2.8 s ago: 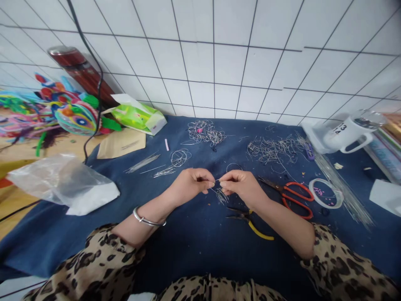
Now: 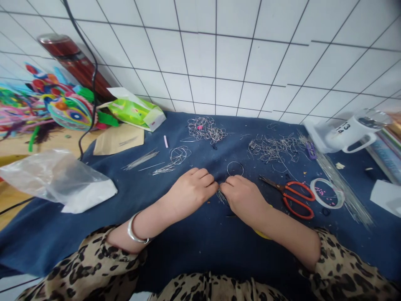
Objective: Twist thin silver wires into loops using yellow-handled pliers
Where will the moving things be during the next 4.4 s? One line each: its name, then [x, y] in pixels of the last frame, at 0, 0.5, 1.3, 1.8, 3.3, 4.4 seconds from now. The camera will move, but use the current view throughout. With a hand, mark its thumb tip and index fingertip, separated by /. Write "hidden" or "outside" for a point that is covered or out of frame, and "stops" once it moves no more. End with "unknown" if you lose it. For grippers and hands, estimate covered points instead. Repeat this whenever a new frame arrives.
left hand: [213, 189]/[212, 191] [212, 188]/[211, 190] [214, 180]/[215, 181] [220, 181]/[217, 182] [186, 180]/[184, 182] [205, 192]/[205, 196]
right hand: [227, 189]/[226, 196] [231, 188]/[227, 194] [223, 185]/[222, 185] [223, 182]/[222, 181] [226, 186]/[223, 189] [222, 192]/[219, 191]

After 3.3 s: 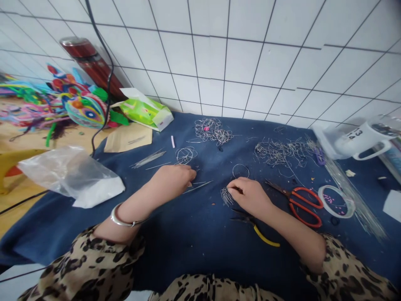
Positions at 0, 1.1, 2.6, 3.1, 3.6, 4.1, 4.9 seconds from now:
left hand: [192, 181]/[190, 183] [211, 194]/[211, 197] [227, 187]/[223, 189] [213, 185]/[215, 188] [195, 185]/[192, 189] [191, 181]/[191, 184] [187, 181]/[192, 183]

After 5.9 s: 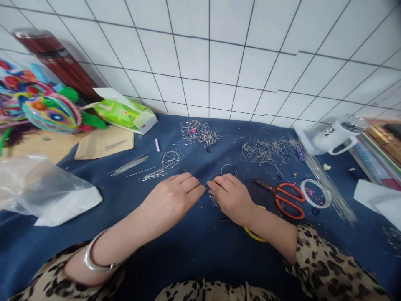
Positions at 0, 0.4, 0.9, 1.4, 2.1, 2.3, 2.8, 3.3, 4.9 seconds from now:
left hand: [198, 194]/[203, 193] [201, 194]/[205, 192] [200, 195]/[202, 196] [200, 188]/[202, 190] [214, 185]/[211, 189] [214, 186]/[211, 189] [213, 188]/[213, 191] [179, 187]/[175, 187] unknown
right hand: [215, 191]/[208, 185] [216, 193]/[210, 187] [218, 193]/[217, 195] [222, 186]/[216, 188] [218, 185]/[218, 186] [218, 184]/[218, 185] [218, 184]/[217, 186] [218, 189]/[214, 190] [218, 187]/[215, 190]

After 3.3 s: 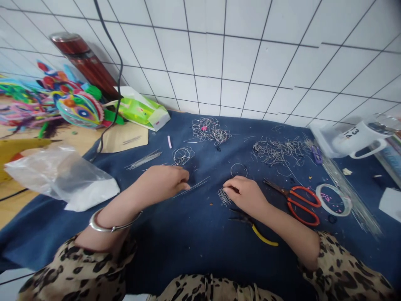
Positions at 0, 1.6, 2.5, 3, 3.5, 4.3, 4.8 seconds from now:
bundle of straight silver wires: [145, 160] [145, 160] [147, 161] [152, 161] [152, 159] [153, 157] [154, 156]
right hand: [227, 188]/[224, 189] [228, 186]/[224, 189] [231, 187]/[226, 188] [224, 209]/[228, 196] [224, 204]/[231, 198] stops

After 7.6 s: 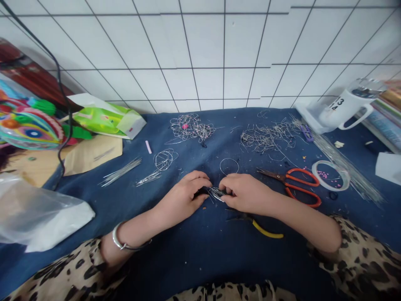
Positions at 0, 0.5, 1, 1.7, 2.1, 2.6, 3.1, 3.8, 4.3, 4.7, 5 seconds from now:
yellow-handled pliers: [253, 221] [253, 221] [253, 221] [253, 221] [253, 221] [254, 223] [257, 206] [259, 203] stops
bunch of bent silver wires: [215, 193] [216, 195] [215, 196] [214, 196] [212, 199] [211, 200] [210, 202] [209, 203] [207, 199] [210, 209] [210, 209]
left hand: [206, 194]/[215, 188] [207, 192]/[214, 189] [207, 191]/[213, 192] [205, 193]/[212, 192] [204, 197]/[210, 198] [203, 198]/[206, 198] [204, 199]/[207, 197] [202, 202]/[209, 204] [207, 202]/[207, 200] [203, 201]/[203, 201] [202, 203]/[205, 202]
right hand: [224, 198]/[223, 194] [226, 196]/[223, 193] [225, 197]/[225, 194] [224, 197]/[221, 192] [222, 199]/[218, 195] [217, 200]/[215, 194] [217, 203]/[216, 198] [218, 204]/[217, 202] [216, 200]/[213, 200] [212, 200]/[208, 200] [214, 199]/[210, 203]

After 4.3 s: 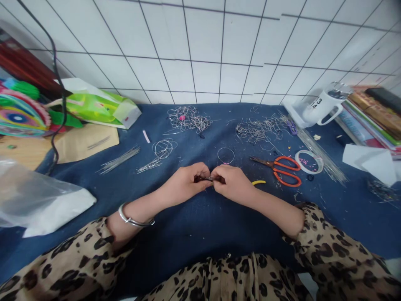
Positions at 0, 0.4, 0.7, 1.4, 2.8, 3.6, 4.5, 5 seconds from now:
bunch of bent silver wires: [209, 180] [212, 188] stops
thin silver wire: hidden hidden hidden [214, 173] [221, 168] [215, 179] [210, 174] [201, 165]
left hand: [210, 182]/[210, 180] [206, 181]/[206, 181] [206, 183]/[208, 183] [214, 176]/[212, 178] [208, 185]/[215, 179] [213, 174]/[213, 177] [209, 171]/[210, 175] [199, 160]/[200, 164]
right hand: [217, 181]/[214, 182] [215, 180]/[211, 180] [216, 179]/[212, 183] [221, 175]/[219, 178] [227, 166]/[225, 168] [222, 183]/[219, 181] [231, 186]/[230, 177] [248, 195]/[242, 185]

